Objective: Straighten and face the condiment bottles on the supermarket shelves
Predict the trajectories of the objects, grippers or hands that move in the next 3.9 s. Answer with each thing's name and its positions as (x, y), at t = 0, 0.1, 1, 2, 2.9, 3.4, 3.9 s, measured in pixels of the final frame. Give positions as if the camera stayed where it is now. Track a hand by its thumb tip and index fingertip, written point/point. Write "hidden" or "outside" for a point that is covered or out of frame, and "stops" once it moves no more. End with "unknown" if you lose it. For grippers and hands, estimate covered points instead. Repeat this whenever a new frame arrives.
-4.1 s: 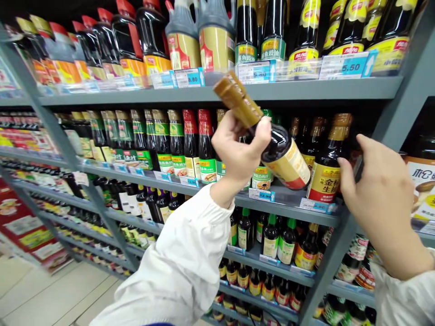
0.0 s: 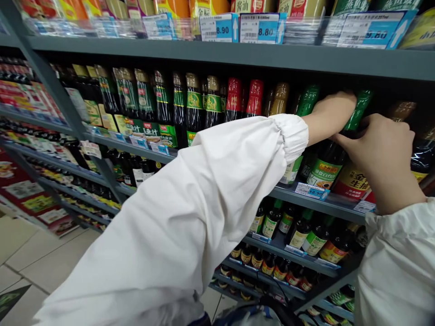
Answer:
green-capped soy sauce bottle: (299, 136) (299, 136) hidden (304, 140) (311, 143) stops
gold-capped soy sauce bottle with green and white label: (277, 104) (277, 104) (277, 104) (274, 139) (286, 139) stops
right hand: (333, 134)/(363, 131) (334, 133)/(361, 132) (329, 136)/(346, 134) (319, 127)/(336, 114) (305, 123)/(333, 109) (313, 122)/(348, 88) (357, 127)/(386, 102)

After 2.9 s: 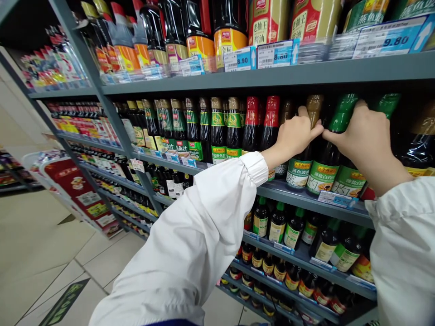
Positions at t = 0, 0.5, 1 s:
left hand: (320, 121)/(304, 116) (303, 110)/(299, 110) (308, 177)/(295, 146)
right hand: (323, 130)/(353, 113) (332, 129)/(368, 93) (383, 130)/(417, 102)

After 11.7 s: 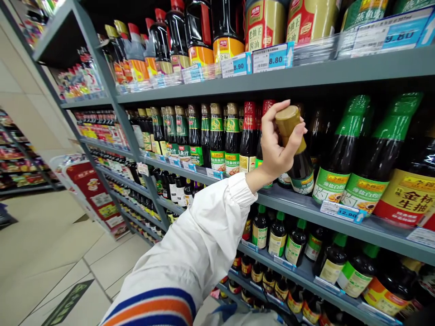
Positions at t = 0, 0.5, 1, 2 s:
gold-capped soy sauce bottle with green and white label: (297, 154) (307, 148) (314, 149) (312, 157)
left hand: (297, 124)/(284, 94) (317, 119)/(308, 100) (331, 110)/(319, 111) (332, 112)/(331, 102)

